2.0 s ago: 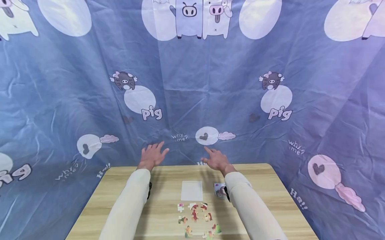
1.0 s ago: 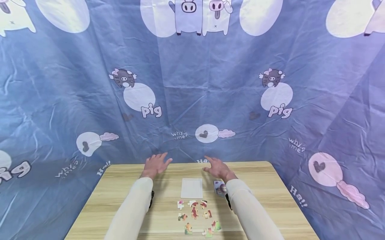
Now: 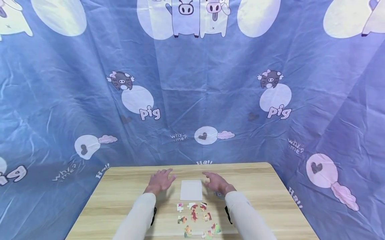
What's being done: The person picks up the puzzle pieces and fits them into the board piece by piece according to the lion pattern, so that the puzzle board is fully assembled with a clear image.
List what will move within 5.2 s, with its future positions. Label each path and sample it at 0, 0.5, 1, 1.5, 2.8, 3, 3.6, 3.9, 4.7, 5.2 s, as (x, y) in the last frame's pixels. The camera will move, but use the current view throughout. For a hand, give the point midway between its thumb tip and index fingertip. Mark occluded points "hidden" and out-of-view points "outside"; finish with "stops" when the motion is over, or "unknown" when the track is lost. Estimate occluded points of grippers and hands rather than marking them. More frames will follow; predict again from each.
white puzzle piece with pink spot: (180, 207) (180, 207) (180, 207) (180, 207) (179, 206) (179, 206) (180, 206) (180, 203) (179, 187) (180, 187)
left hand: (176, 173) (180, 184) (181, 192) (182, 202) (182, 211) (183, 210) (183, 208) (183, 204) (183, 188) (183, 187)
right hand: (207, 180) (206, 185) (205, 187) (203, 189) (203, 195) stops

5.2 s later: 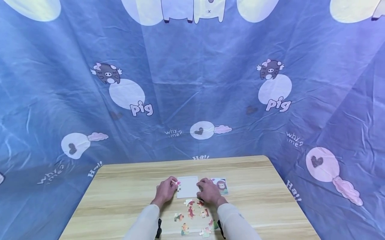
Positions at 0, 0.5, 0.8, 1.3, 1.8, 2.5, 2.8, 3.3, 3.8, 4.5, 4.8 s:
left hand: (180, 185) (181, 185) (180, 182) (181, 182) (182, 181) (186, 183) (186, 184) (185, 183) (184, 187) (186, 196) (187, 200)

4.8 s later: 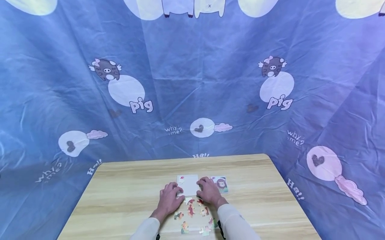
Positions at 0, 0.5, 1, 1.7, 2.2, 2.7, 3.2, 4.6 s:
white puzzle piece with red-brown patch: (189, 201) (189, 201) (189, 201) (188, 201) (189, 200) (188, 197) (186, 189) (187, 181)
left hand: (187, 197) (190, 201) (191, 204) (190, 204) (190, 203) (189, 199) (187, 190) (187, 182)

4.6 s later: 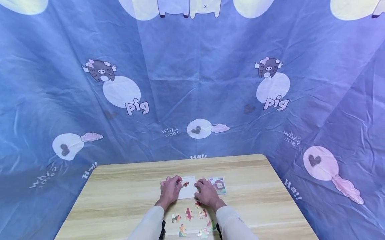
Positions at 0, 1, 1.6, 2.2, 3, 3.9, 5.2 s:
left hand: (184, 185) (185, 181) (187, 182) (186, 182) (184, 185) (187, 193) (201, 203)

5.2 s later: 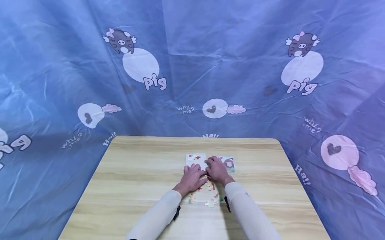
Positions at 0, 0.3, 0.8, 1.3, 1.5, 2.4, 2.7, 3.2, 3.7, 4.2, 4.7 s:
puzzle piece with red and dark green patches: (208, 177) (206, 177) (206, 177) (207, 177) (207, 177) (203, 170) (201, 164) (201, 158) stops
left hand: (211, 178) (211, 179) (211, 179) (210, 179) (210, 179) (206, 169) (203, 164) (202, 158) stops

